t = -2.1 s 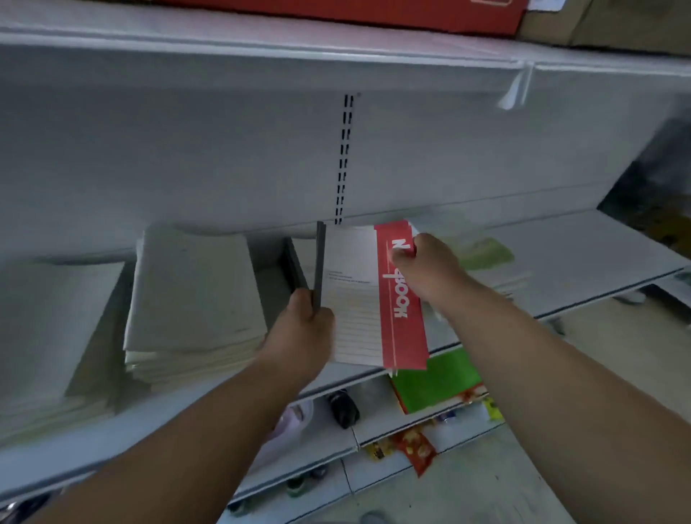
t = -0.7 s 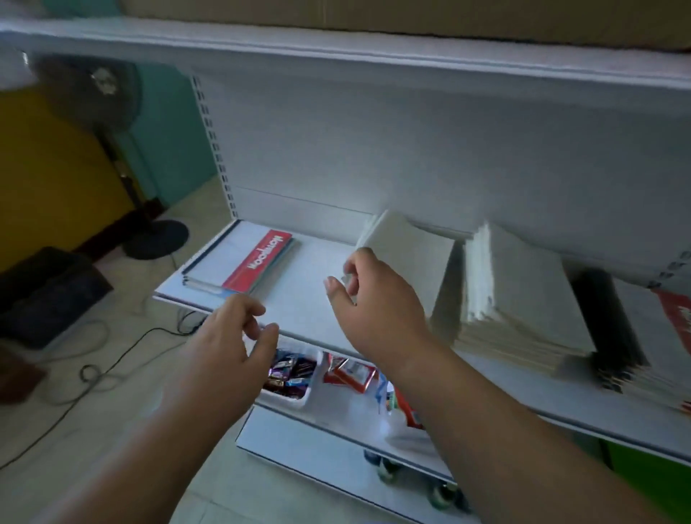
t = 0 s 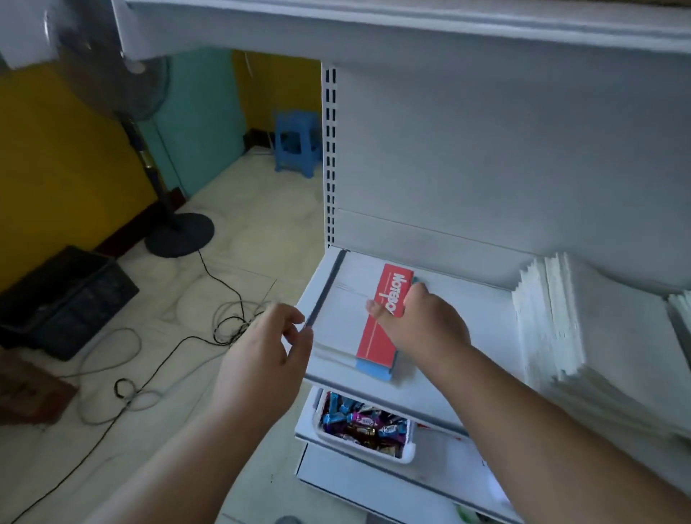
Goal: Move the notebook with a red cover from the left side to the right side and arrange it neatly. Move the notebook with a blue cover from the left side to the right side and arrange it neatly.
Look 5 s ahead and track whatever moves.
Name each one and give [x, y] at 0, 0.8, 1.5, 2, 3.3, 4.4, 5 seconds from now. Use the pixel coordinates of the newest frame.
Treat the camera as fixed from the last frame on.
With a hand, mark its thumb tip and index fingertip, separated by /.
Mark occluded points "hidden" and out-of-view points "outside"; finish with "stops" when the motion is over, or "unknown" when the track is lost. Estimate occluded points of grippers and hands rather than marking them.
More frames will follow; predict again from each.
red-covered notebooks: [361, 308] [292, 270] [286, 277] [302, 274] outside outside outside
left hand: [305, 326]/[301, 319] [257, 297]/[271, 277] [251, 295]/[260, 273] [258, 292]/[268, 265] outside outside [443, 503]/[456, 515]
right hand: [371, 300]/[409, 302] [377, 296]/[394, 328] [378, 288]/[387, 326] [366, 305]/[360, 299] outside outside [512, 379]/[536, 382]

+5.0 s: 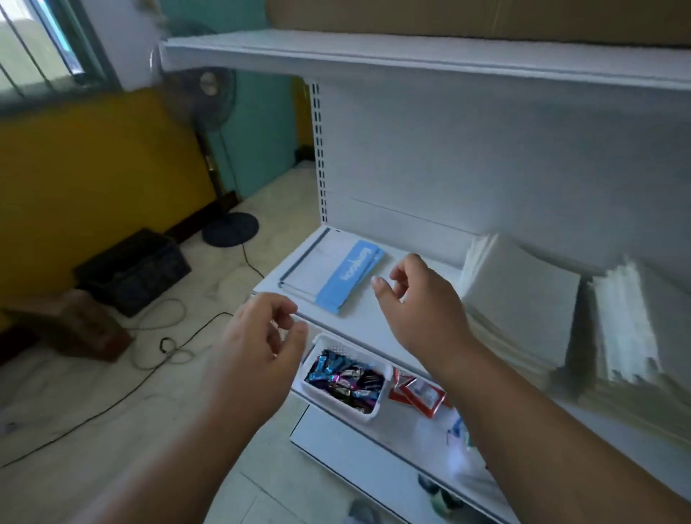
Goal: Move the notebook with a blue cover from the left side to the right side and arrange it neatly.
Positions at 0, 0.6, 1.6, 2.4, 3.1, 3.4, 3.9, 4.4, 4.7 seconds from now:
blue-covered notebooks: [331, 268] [337, 273] [289, 235] [281, 231] [319, 283] [401, 339] outside outside outside
left hand: [300, 323]/[297, 318] [223, 245]/[220, 237] [243, 241]/[248, 235] [238, 235]/[243, 224] [261, 272]/[272, 251] [332, 305]/[338, 306] outside outside outside
right hand: [376, 277]/[395, 283] [309, 265]/[353, 278] [329, 283]/[355, 292] [325, 285]/[354, 294] [330, 239]/[336, 259] [437, 316]/[435, 324] outside outside outside

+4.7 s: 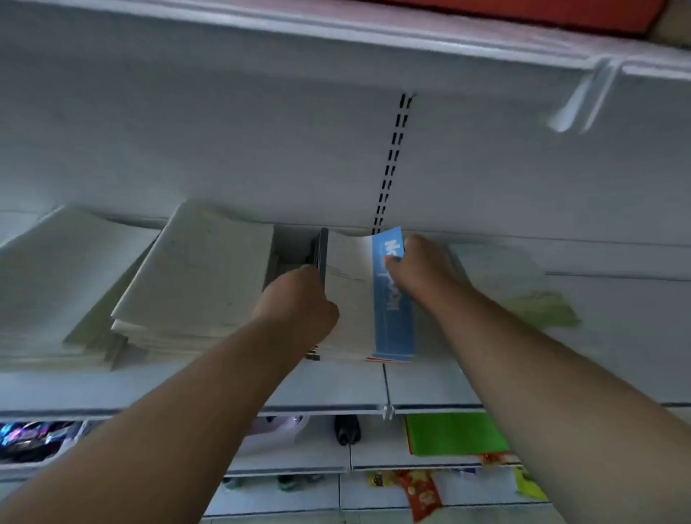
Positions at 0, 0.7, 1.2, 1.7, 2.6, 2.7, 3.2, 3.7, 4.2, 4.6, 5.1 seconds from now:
blue-covered notebooks: outside outside outside outside outside outside outside outside [229, 406] [366, 323] [364, 291]
left hand: [323, 300]/[319, 295] [238, 322]/[231, 314] outside outside outside outside outside outside [98, 412]/[107, 425] [303, 318]/[297, 333] [330, 296]/[312, 300]
right hand: [394, 253]/[405, 254] [283, 279]/[305, 274] outside outside outside outside outside outside [298, 351]/[298, 375] [421, 281]/[423, 304] [392, 252]/[396, 244]

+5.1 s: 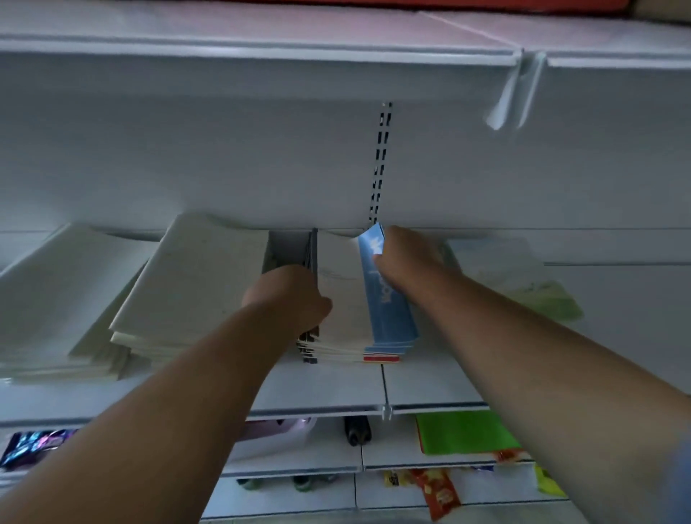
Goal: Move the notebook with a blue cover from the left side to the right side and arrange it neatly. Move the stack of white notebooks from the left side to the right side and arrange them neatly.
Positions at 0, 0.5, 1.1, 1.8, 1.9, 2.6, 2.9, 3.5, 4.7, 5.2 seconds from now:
blue-covered notebooks: [360, 292] [350, 266] stops
stack of white notebooks: [67, 300] [67, 300] [67, 300] [55, 296] [54, 295] outside outside outside [4, 292] [19, 289]
left hand: [323, 299]/[304, 303] [286, 282]/[269, 305] outside outside/[16, 291] outside/[21, 291] outside outside outside outside outside
right hand: [385, 251]/[391, 243] [321, 254]/[341, 252] [20, 296]/[44, 297] [61, 311]/[104, 312] [63, 312]/[95, 312] outside/[20, 293] outside/[37, 274] outside/[37, 272] outside/[38, 329] [11, 372]/[50, 332]

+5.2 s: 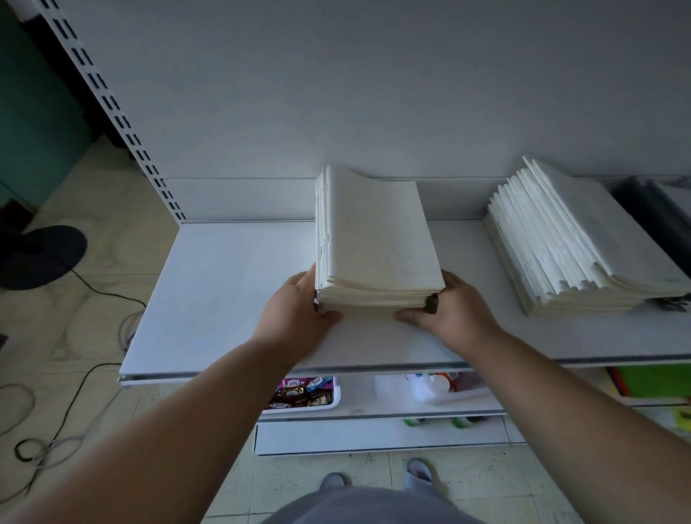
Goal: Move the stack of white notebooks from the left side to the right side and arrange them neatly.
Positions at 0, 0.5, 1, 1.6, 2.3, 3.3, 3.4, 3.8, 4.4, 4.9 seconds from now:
left hand: [335, 312]/[330, 278] [336, 305]/[338, 262] [326, 212]/[332, 221] [329, 213]/[344, 214] [325, 180]/[336, 189] [317, 238]/[334, 239] [313, 233]/[328, 239] [317, 217]/[348, 230] [311, 250]/[327, 235] [335, 274]/[318, 231]
right hand: [397, 318]/[410, 281] [403, 305]/[413, 249] [428, 198]/[395, 223] [415, 194]/[404, 209] [400, 186]/[402, 195] [431, 205]/[395, 231] [431, 203]/[394, 230] [422, 188]/[390, 215] [444, 221]/[396, 236] [391, 257]/[417, 220]

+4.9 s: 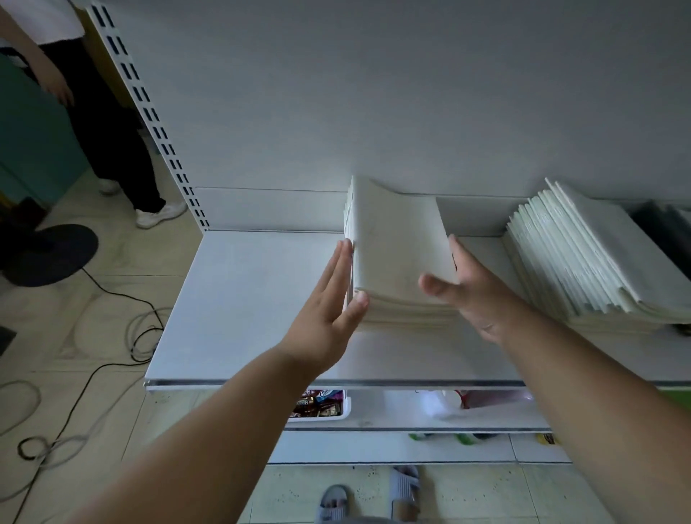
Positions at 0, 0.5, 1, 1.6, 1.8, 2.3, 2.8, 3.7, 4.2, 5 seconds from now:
left hand: [364, 289]/[346, 245] [366, 298]/[350, 241] [356, 325]/[353, 308] [360, 313]/[345, 314] [366, 313]/[355, 301] [361, 327]/[357, 301] [354, 327]/[350, 295] [358, 239]/[373, 233] [355, 249]/[355, 247] [358, 210]/[348, 193]
right hand: [423, 276]/[441, 238] [410, 317]/[438, 231] [421, 323]/[457, 248] [417, 332]/[433, 278] [417, 331]/[433, 277] [419, 334]/[434, 275] [451, 261]/[430, 268] [437, 222]/[408, 241] [456, 232]/[414, 254] [419, 213]/[444, 204]

